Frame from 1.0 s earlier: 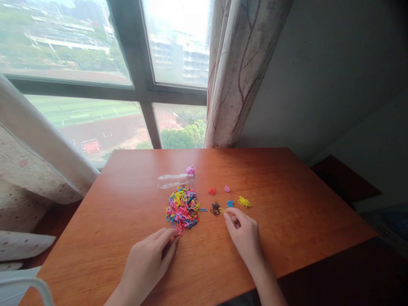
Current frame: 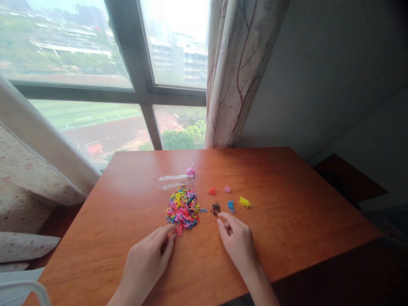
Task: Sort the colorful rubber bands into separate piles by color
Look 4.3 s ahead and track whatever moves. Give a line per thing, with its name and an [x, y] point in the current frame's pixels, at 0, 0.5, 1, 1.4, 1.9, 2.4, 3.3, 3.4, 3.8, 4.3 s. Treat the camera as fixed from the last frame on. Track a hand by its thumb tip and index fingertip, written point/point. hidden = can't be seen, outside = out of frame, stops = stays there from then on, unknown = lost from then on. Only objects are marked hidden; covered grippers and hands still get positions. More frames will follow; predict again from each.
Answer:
pink rubber band: [178, 232] [178, 233] [177, 233] [196, 215] [229, 188] hidden hidden hidden hidden hidden
blue rubber band: [203, 211] [203, 211] [203, 211] [203, 211] [203, 211] [203, 211] [203, 211] [203, 211] [204, 219] [233, 208]
left hand: [172, 237]/[175, 230] [171, 236]/[175, 231] [171, 237]/[173, 236] [191, 217]/[192, 218] [227, 188]/[224, 184] [213, 192]/[213, 192] [177, 236]/[181, 235] stops
right hand: [222, 221]/[218, 219] [214, 229]/[208, 230] [214, 229]/[208, 232] [213, 229]/[207, 232] [213, 229]/[207, 229] [213, 229]/[207, 230] [207, 218]/[206, 213] [208, 217]/[206, 215] [211, 219]/[209, 222] [238, 208]/[236, 212]

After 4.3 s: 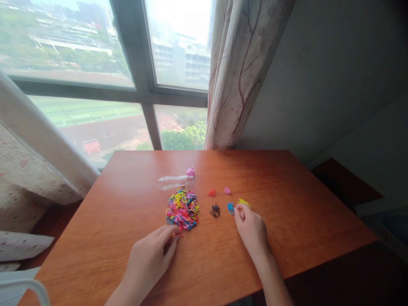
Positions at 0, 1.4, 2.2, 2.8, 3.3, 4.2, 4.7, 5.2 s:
red rubber band: [181, 234] [184, 222] [214, 188] hidden hidden hidden hidden hidden
left hand: [175, 237]/[179, 236] [181, 223]/[183, 224] [208, 190]/[210, 191] [193, 203]/[195, 203] [181, 236]/[184, 234] stops
right hand: [237, 209]/[236, 213] [210, 231]/[207, 237] [211, 232]/[206, 236] [210, 231]/[206, 235] [203, 229]/[199, 230] [201, 228]/[198, 232] [201, 229]/[198, 233] [198, 231]/[196, 234]

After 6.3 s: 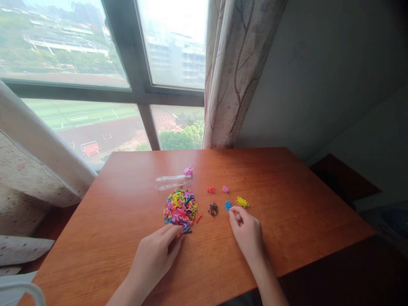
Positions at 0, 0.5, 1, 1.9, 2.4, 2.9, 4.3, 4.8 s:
right hand: [232, 213]/[229, 214] [228, 215]/[224, 214] [213, 228]/[207, 229] [212, 229]/[206, 231] [212, 228]/[206, 231] [212, 229]/[206, 231] [209, 228]/[205, 230] [191, 233]/[188, 232]

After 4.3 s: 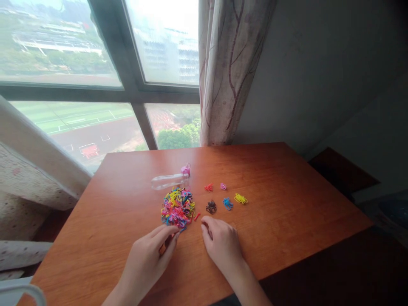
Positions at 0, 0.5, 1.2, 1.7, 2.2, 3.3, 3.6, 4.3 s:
red rubber band: [197, 217] [197, 217] [197, 217] [197, 217] [197, 217] [194, 220] [203, 209] [207, 191]
blue rubber band: [182, 229] [180, 231] [195, 224] [228, 206] hidden hidden hidden hidden
right hand: [207, 227]/[202, 228] [189, 232]/[185, 231] [203, 228]/[200, 232] [232, 207]/[230, 211] [218, 215]/[215, 218] [203, 220]/[200, 224] [209, 210]/[208, 212] [211, 199]/[209, 199]

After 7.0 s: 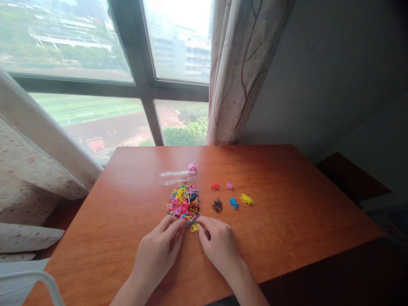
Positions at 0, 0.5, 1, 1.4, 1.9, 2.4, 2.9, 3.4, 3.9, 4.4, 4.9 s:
yellow rubber band: [196, 227] [198, 228] [196, 226] [193, 227] [215, 213] [249, 200] [249, 203] [250, 204] hidden hidden hidden
left hand: [181, 230]/[187, 223] [181, 231]/[189, 228] [184, 233]/[189, 232] [184, 231]/[190, 222] [181, 233]/[188, 231] [179, 234]/[185, 231] [179, 231]/[183, 230] [179, 231]/[183, 229] [178, 229]/[183, 227] stops
right hand: [203, 228]/[195, 225] [207, 229]/[202, 231] [202, 228]/[197, 229] [200, 230]/[195, 231] [221, 216]/[218, 218] [253, 201]/[251, 201] [254, 205]/[252, 206] [255, 206]/[253, 207] [232, 212]/[228, 213] [206, 226]/[202, 230] [206, 227]/[203, 231]

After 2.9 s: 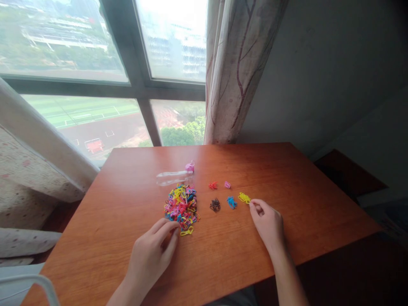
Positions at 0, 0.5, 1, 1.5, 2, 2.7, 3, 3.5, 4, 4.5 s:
red rubber band: hidden hidden hidden hidden [180, 224] [210, 186] [216, 184] [212, 187] hidden hidden
left hand: [177, 232]/[181, 231] [176, 231]/[181, 230] [176, 230]/[181, 228] [178, 227]/[181, 226] [177, 229]/[180, 226] [206, 189]/[205, 192] [211, 186]/[209, 190] [207, 186]/[206, 189] [183, 233]/[189, 235] [180, 238]/[186, 237]
right hand: [253, 204]/[250, 204] [253, 205]/[251, 206] [230, 211]/[226, 213] [204, 226]/[200, 230] [204, 226]/[201, 231] [205, 227]/[200, 231] [206, 228]/[200, 231] [207, 225]/[201, 228] [204, 224]/[201, 227] [198, 231]/[193, 233]

